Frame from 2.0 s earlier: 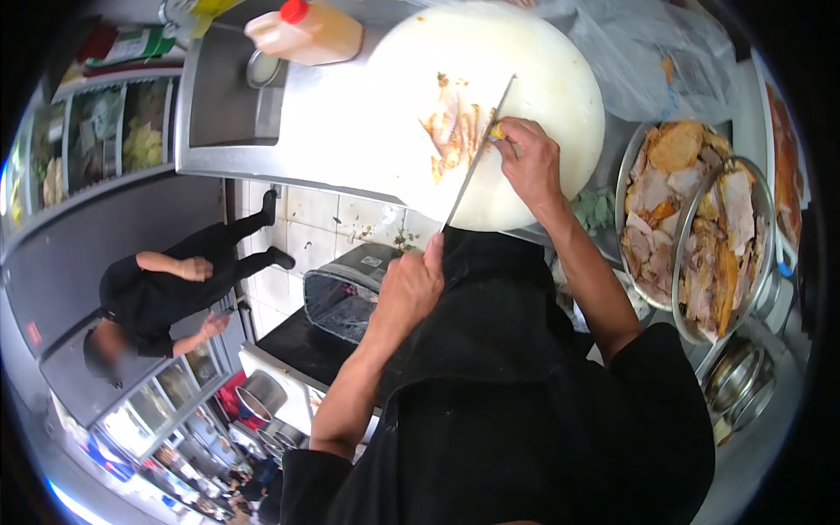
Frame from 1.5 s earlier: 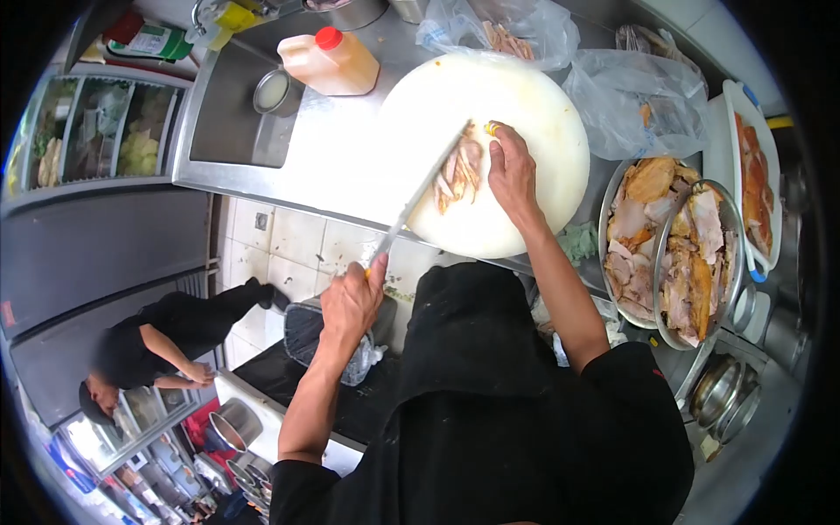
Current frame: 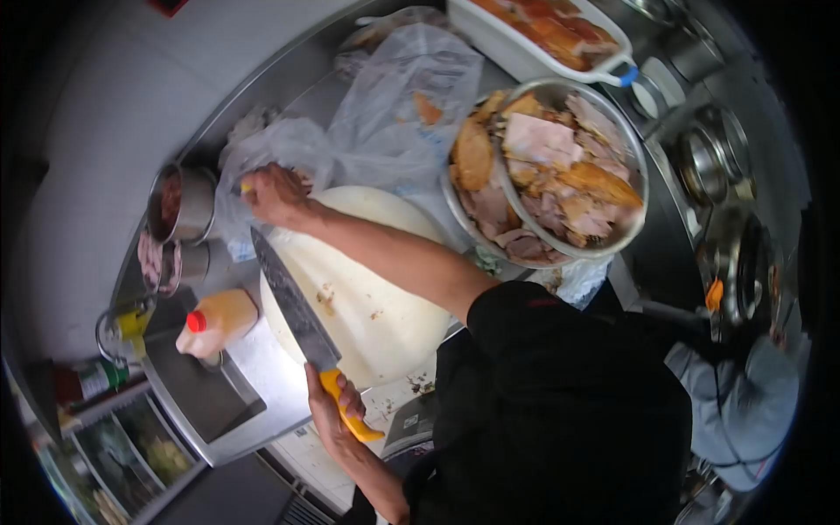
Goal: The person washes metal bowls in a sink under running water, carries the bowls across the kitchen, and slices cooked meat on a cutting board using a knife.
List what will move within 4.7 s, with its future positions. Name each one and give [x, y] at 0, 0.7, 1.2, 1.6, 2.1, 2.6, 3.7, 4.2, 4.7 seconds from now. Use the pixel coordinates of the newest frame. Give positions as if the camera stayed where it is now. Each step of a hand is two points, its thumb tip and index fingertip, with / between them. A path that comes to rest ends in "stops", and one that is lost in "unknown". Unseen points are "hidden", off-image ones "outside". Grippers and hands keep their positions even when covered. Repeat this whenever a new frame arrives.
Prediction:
large knife with yellow handle: [308, 335] [352, 404] [355, 434] [359, 433] [364, 402] [385, 387] [379, 366] [390, 370] [395, 370]
small pink piece of cooked meat: hidden [598, 120] [591, 114] [554, 192] [370, 342] [364, 344] [364, 332] stops
left hand: [303, 364]/[339, 384] [349, 437]/[382, 449] [359, 460]/[391, 465] [364, 461]/[397, 466] [388, 453]/[412, 460] [408, 445]/[423, 459] [406, 429]/[423, 444] [414, 435]/[431, 449] [418, 437]/[435, 453]
right hand: [254, 197]/[250, 188] [607, 139]/[601, 108] [617, 130]/[609, 104] [589, 197]/[560, 142] [385, 336]/[372, 325] [377, 340]/[366, 330] [385, 329]/[374, 319] [388, 327]/[381, 319] [391, 325]/[385, 319]

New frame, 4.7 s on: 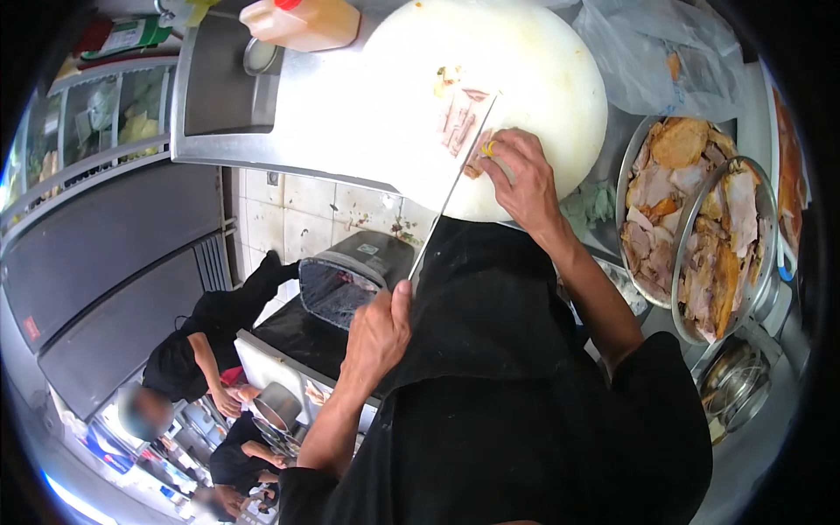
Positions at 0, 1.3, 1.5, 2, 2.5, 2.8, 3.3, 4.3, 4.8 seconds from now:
large knife with yellow handle: [446, 201] [407, 158] [392, 191] [425, 217] [413, 65] [402, 85] [405, 191] [371, 231] [376, 216]
small pink piece of cooked meat: [467, 133] [457, 117] [467, 129] [436, 103] outside stops
left hand: [403, 284]/[395, 312] [377, 215]/[362, 245] [361, 234]/[369, 279] [396, 235]/[404, 284] [383, 75]/[405, 123] [364, 115]/[392, 163] [356, 224]/[372, 271] [334, 268]/[355, 299] [341, 254]/[357, 285]
right hand: [489, 162]/[492, 150] [495, 104]/[500, 76] [489, 101]/[494, 75] [441, 111]/[436, 99] outside outside [679, 158]/[706, 133] [763, 287]/[781, 270] [729, 311]/[751, 298]

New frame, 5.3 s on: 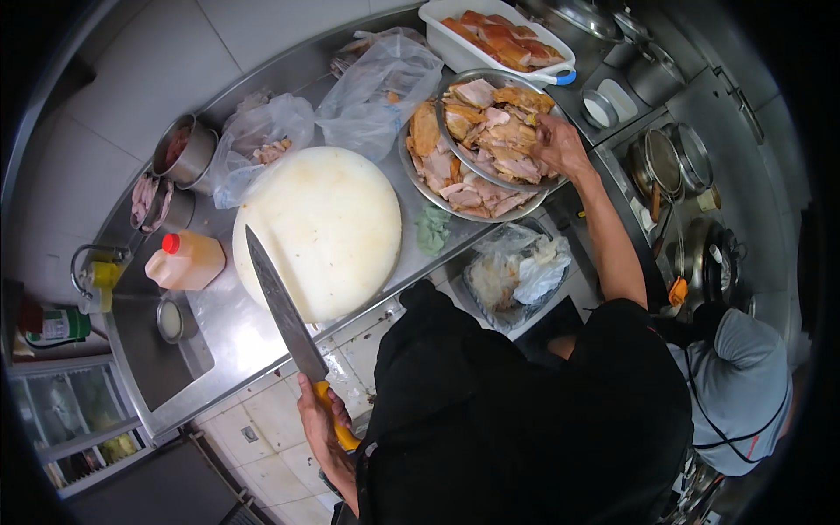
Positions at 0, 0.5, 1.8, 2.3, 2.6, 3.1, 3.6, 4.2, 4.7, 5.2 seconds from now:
flat browned piece of cooked meat: hidden [534, 134] [489, 70] [497, 54] [487, 86] hidden hidden hidden hidden hidden
left hand: [294, 373]/[328, 394] [288, 370]/[322, 390] [284, 365]/[317, 385] [285, 363]/[319, 384] [288, 361]/[320, 382] [284, 365]/[317, 388] [284, 357]/[315, 381] unknown
right hand: [534, 150]/[534, 120] [538, 140]/[543, 109] [497, 62]/[495, 41] [513, 48]/[516, 28] [502, 89]/[504, 68] [530, 152]/[522, 127] [552, 129]/[552, 106] [512, 140]/[510, 88] [516, 107]/[514, 58] [526, 84]/[524, 53]

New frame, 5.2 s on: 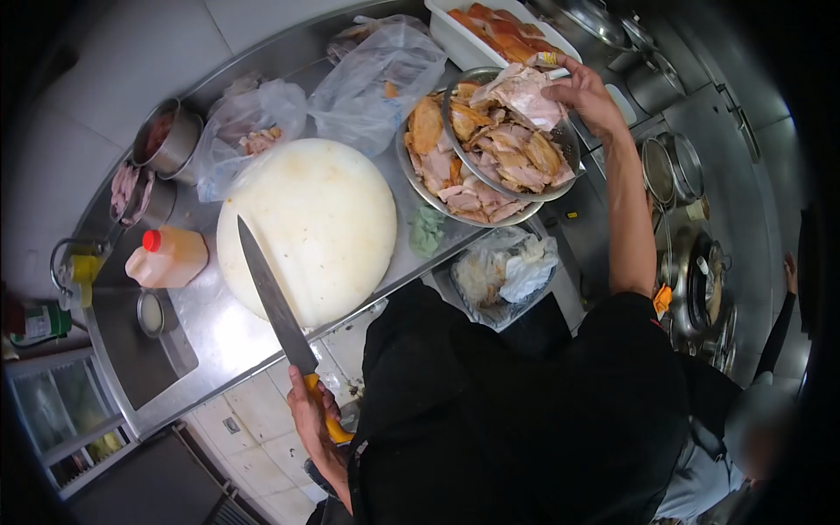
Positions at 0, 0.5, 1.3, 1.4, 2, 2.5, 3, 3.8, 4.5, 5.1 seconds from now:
large knife with yellow handle: [289, 331] [283, 355] [310, 322] [316, 333] [318, 314] [310, 302] [318, 310] [326, 316] [327, 320] [308, 312]
broad pale slice of cooked meat: [521, 94] [309, 238] [306, 275] [305, 274] [302, 275] [304, 273] [305, 270] [306, 269] [305, 267] [311, 262]
left hand: [286, 366]/[318, 388] [289, 385]/[324, 407] [330, 391]/[352, 416] [337, 397]/[355, 423] [341, 377]/[356, 403] [332, 353]/[348, 381] [339, 372]/[361, 399] [349, 378]/[366, 403] [347, 382]/[369, 410] [320, 349]/[342, 376]
right hand: [541, 92]/[541, 59] [346, 222]/[338, 197] [306, 267]/[299, 242] [305, 267]/[298, 243] [306, 262]/[298, 244] [307, 260]/[298, 245] [309, 258]/[302, 244] [312, 253]/[304, 241] [315, 252]/[308, 241] [318, 255]/[313, 244]

